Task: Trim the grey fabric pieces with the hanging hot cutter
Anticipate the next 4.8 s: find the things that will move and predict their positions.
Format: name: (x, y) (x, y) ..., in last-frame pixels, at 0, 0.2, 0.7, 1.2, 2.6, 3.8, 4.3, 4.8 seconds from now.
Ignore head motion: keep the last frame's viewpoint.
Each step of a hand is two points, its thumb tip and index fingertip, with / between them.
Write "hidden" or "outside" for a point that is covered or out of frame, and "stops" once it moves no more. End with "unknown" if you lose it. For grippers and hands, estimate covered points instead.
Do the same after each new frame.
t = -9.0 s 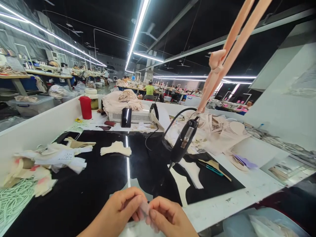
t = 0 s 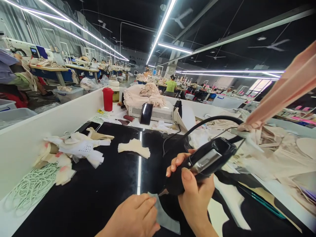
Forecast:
grey translucent fabric piece: (160, 213) (160, 213) (161, 213) (161, 212) (160, 211) (165, 215) (156, 204) (154, 202)
black hot cutter: (202, 163) (201, 161) (203, 163) (199, 162) (234, 188) (261, 199) (247, 190) (257, 201)
left hand: (163, 221)/(154, 212) (164, 222)/(155, 212) (162, 220)/(155, 211) (162, 221)/(154, 211) (166, 236)/(160, 214) (168, 233)/(164, 212) outside/(177, 223) outside/(175, 223)
right hand: (183, 165)/(190, 154) (181, 163)/(189, 153) (184, 165)/(191, 154) (180, 162)/(187, 153) (216, 187)/(215, 171) (232, 196)/(230, 177) (221, 188)/(222, 173) (233, 202)/(227, 180)

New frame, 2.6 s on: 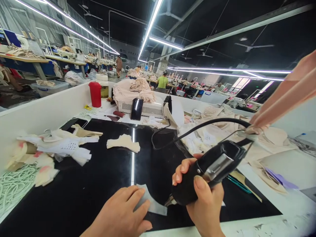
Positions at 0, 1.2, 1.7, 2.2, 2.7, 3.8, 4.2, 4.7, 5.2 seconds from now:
grey translucent fabric piece: (148, 201) (152, 203) (145, 194) (143, 193) (143, 193) (144, 193) (144, 194) (142, 202) (136, 208)
black hot cutter: (208, 171) (224, 178) (215, 172) (222, 180) (231, 182) (224, 186) (226, 186) (199, 175) (164, 169)
left hand: (153, 222)/(148, 203) (154, 219)/(152, 201) (166, 232)/(163, 209) (162, 232)/(162, 210) (161, 230)/(162, 210) (162, 232)/(162, 215) (161, 232)/(163, 217) (118, 211)/(129, 196) (116, 216)/(121, 209)
right hand: (195, 172)/(195, 158) (206, 179)/(206, 163) (198, 173)/(201, 160) (207, 184)/(205, 166) (209, 181)/(212, 167) (202, 186)/(206, 170) (203, 184)/(207, 170) (176, 176)/(185, 163) (142, 174)/(155, 156)

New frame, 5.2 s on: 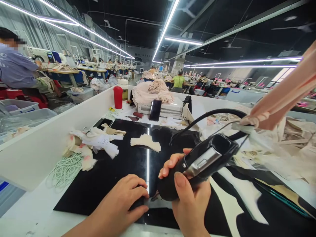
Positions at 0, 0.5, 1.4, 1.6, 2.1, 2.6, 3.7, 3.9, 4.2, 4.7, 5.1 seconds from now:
grey translucent fabric piece: (160, 203) (155, 203) (153, 204) (153, 205) (150, 205) (166, 202) (172, 200) (172, 201) (170, 203) (165, 205) (164, 205)
black hot cutter: (197, 167) (187, 166) (190, 168) (189, 167) (190, 172) (218, 168) (213, 161) (213, 161) (216, 168) (216, 173) (211, 174)
left hand: (142, 207)/(147, 202) (139, 188)/(145, 191) (138, 192)/(145, 194) (138, 191)/(146, 193) (139, 194)/(147, 198) (140, 206)/(150, 213) (162, 223)/(169, 190) (164, 228)/(171, 189) (165, 232)/(171, 190) (163, 235)/(171, 188) (163, 235)/(172, 189)
right hand: (174, 169)/(185, 154) (167, 170)/(177, 155) (168, 169)/(176, 156) (169, 170)/(176, 157) (169, 175)/(177, 160) (190, 167)/(200, 155) (190, 161)/(199, 150) (191, 161)/(199, 151) (192, 168)/(201, 155) (192, 175)/(197, 159) (191, 177)/(196, 161)

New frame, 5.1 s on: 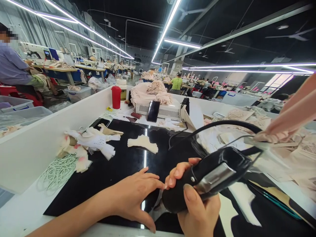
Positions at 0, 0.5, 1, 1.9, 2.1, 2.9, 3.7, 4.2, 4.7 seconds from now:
grey translucent fabric piece: (159, 208) (158, 192) (155, 188) (155, 191) (155, 192) (155, 192) (162, 190) (162, 191) (162, 193)
black hot cutter: (207, 178) (231, 164) (215, 155) (212, 164) (210, 168) (213, 181) (227, 167) (218, 168) (222, 172)
left hand: outside/(168, 191) (142, 179)/(143, 184) (159, 223)/(166, 187) (160, 225)/(165, 190) (160, 226)/(164, 189) (159, 227)/(165, 188) (154, 200)/(159, 204) (153, 202)/(161, 205) (153, 220)/(165, 207)
right hand: (187, 180)/(193, 163) (203, 162)/(213, 154) (188, 161)/(199, 151) (189, 166)/(197, 156) (186, 169)/(195, 158) (192, 183)/(198, 167) (204, 164)/(215, 156) (192, 171)/(202, 159) (198, 170)/(206, 159)

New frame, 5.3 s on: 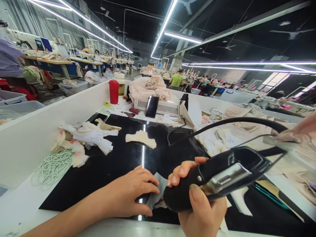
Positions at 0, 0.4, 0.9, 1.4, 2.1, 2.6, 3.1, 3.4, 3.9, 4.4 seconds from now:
grey translucent fabric piece: (158, 188) (160, 191) (161, 192) (164, 191) (157, 191) (154, 190) (147, 154) (142, 138) stops
black hot cutter: (218, 176) (233, 174) (236, 168) (246, 167) (245, 162) (261, 148) stops
left hand: (151, 219)/(162, 199) (154, 221)/(159, 204) (156, 223)/(168, 200) (155, 218)/(168, 201) (148, 183)/(154, 178) (149, 182)/(151, 185) (142, 151)/(144, 146) (142, 131)/(141, 128) (137, 132)/(139, 130) (171, 184)/(174, 189)
right hand: (191, 180)/(197, 162) (201, 170)/(208, 158) (205, 165)/(214, 156) (214, 162)/(227, 156) (216, 162)/(221, 154) (182, 182)/(181, 170) (155, 154)/(153, 158) (148, 137)/(146, 139) (142, 156)/(139, 155) (222, 213)/(216, 208)

